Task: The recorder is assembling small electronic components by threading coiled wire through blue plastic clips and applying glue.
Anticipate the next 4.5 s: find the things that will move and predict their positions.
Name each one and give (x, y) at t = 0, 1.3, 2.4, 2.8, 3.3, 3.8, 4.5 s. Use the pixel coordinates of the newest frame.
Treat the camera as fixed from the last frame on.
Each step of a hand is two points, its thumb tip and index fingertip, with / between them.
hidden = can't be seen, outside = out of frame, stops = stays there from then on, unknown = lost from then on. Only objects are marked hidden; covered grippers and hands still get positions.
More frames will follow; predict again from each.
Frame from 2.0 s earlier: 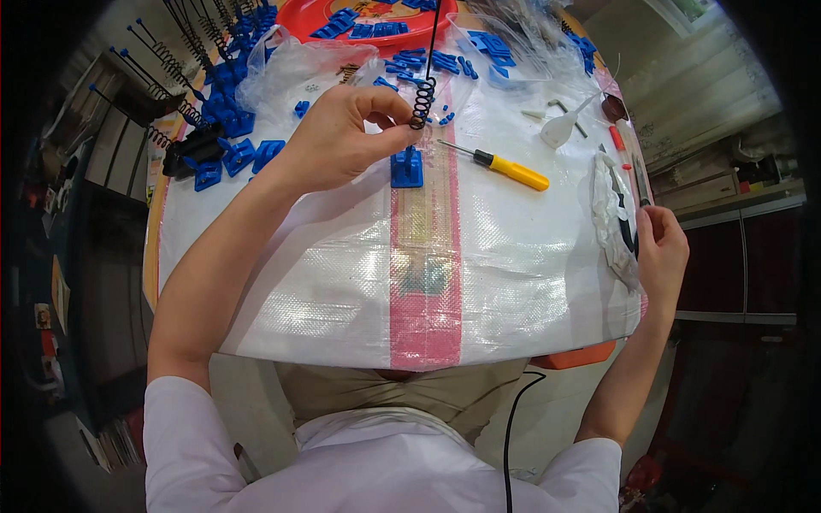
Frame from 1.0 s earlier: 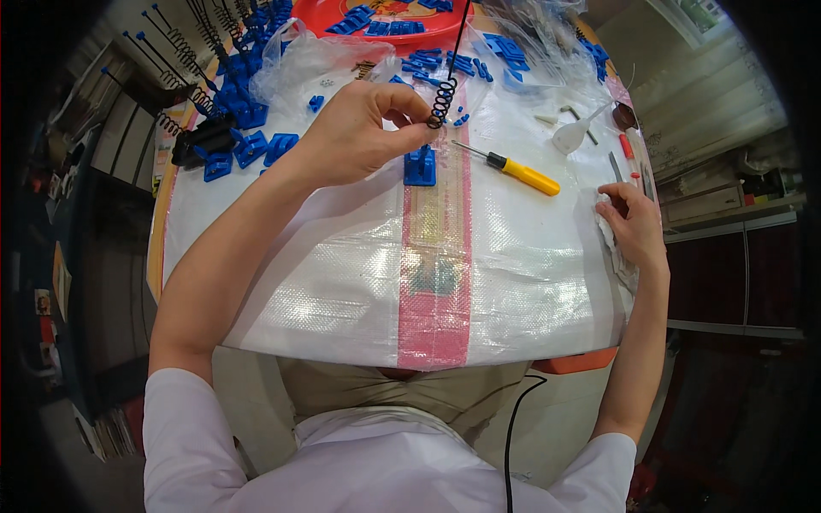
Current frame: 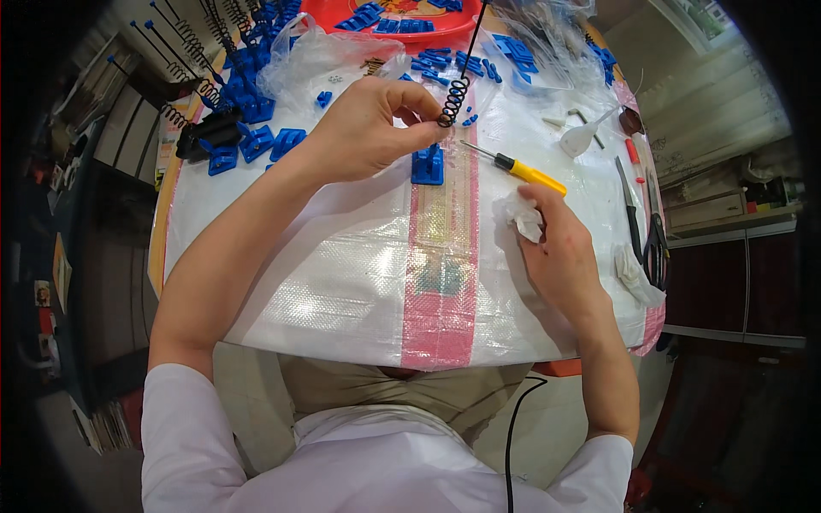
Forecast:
crumpled white tissue: (525, 215) (471, 144) (534, 120) (474, 145) (472, 149) (472, 149) (552, 144)
right hand: (521, 226)/(524, 194) (462, 153)/(471, 138) (525, 123)/(530, 92) (459, 149)/(459, 135) (456, 150)/(457, 140) (455, 151)/(454, 139) (567, 133)/(548, 115)

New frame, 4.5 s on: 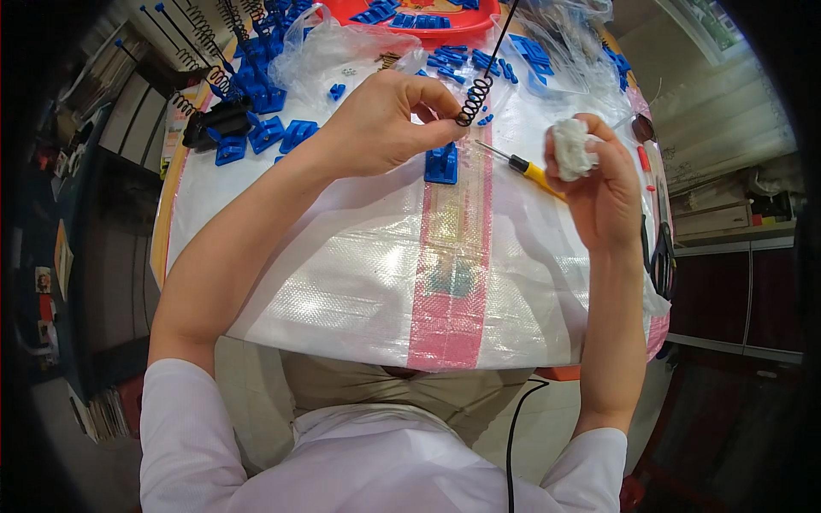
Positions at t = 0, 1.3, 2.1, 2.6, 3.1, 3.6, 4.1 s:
right hand: (586, 138)/(568, 119) (516, 91)/(521, 41) (486, 89)/(503, 67) (612, 66)/(594, 62) (480, 89)/(483, 81) stops

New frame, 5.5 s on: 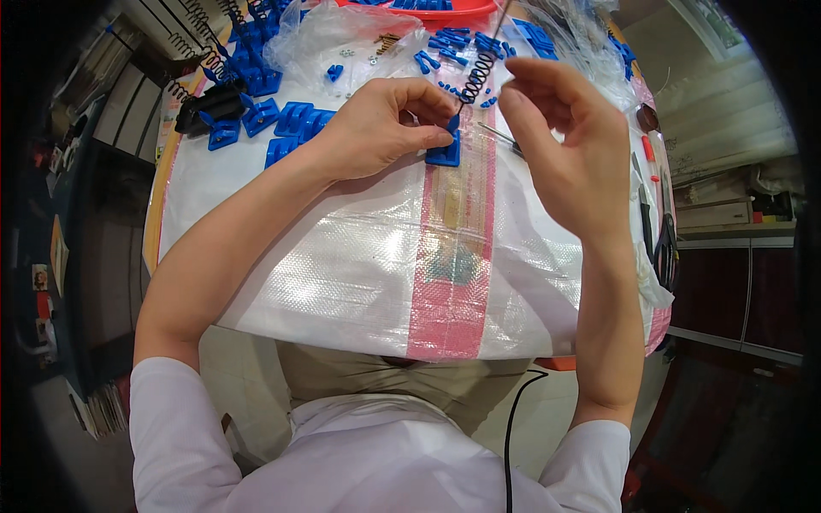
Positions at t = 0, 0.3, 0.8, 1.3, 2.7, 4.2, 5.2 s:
right hand: (509, 90)/(510, 72) (478, 136)/(469, 119) (472, 140)/(463, 128) (466, 136)/(461, 125) (467, 135)/(463, 120) (502, 130)/(507, 92) (496, 136)/(492, 96)

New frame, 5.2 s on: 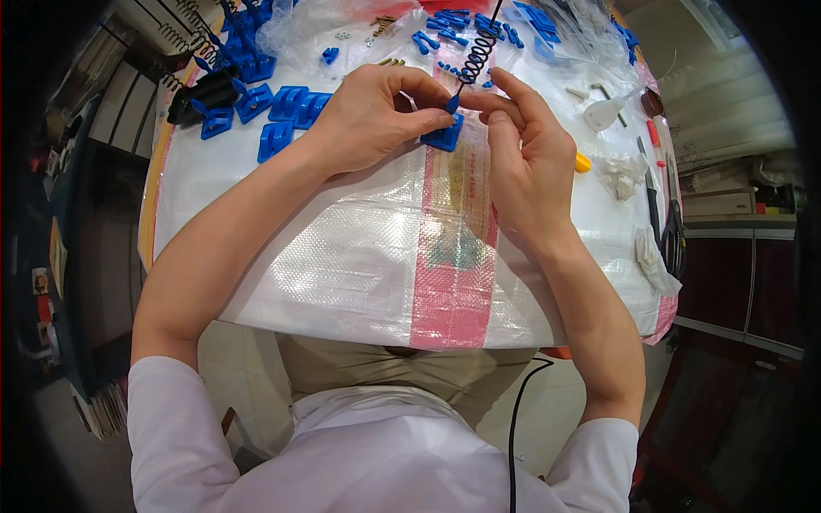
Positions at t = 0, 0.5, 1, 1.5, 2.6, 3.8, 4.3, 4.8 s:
black coiled antenna with blue base: (467, 77) (467, 77) (469, 77) (470, 78) (472, 79) (475, 81) (475, 81) (473, 59)
right hand: (499, 115)/(494, 75) (497, 115)/(491, 75) (499, 113)/(496, 74) (497, 113)/(494, 74) (467, 103)/(467, 87) (465, 104)/(462, 91) (467, 106)/(463, 91) (510, 63)/(482, 60)

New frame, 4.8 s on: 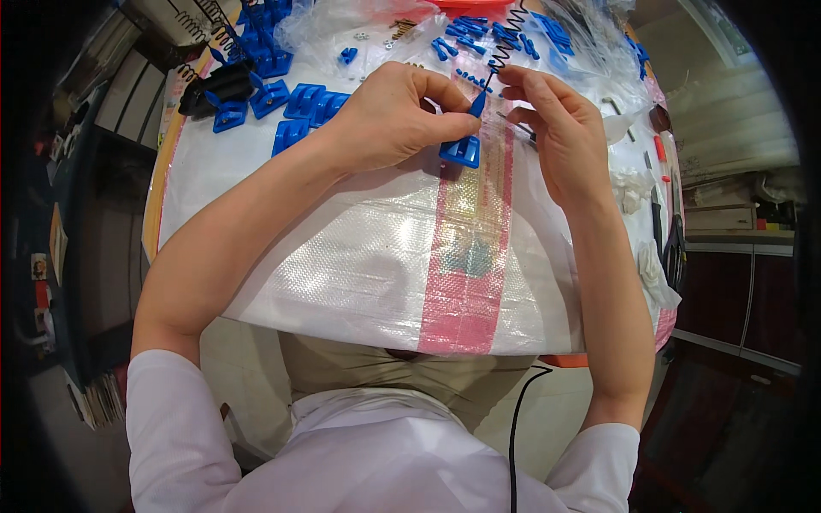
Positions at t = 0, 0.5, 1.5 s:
left hand: (471, 128)/(469, 120) (474, 134)/(478, 131) (482, 132)/(492, 142)
right hand: (529, 75)/(500, 70) (505, 76)/(476, 74) (503, 83)/(479, 81)

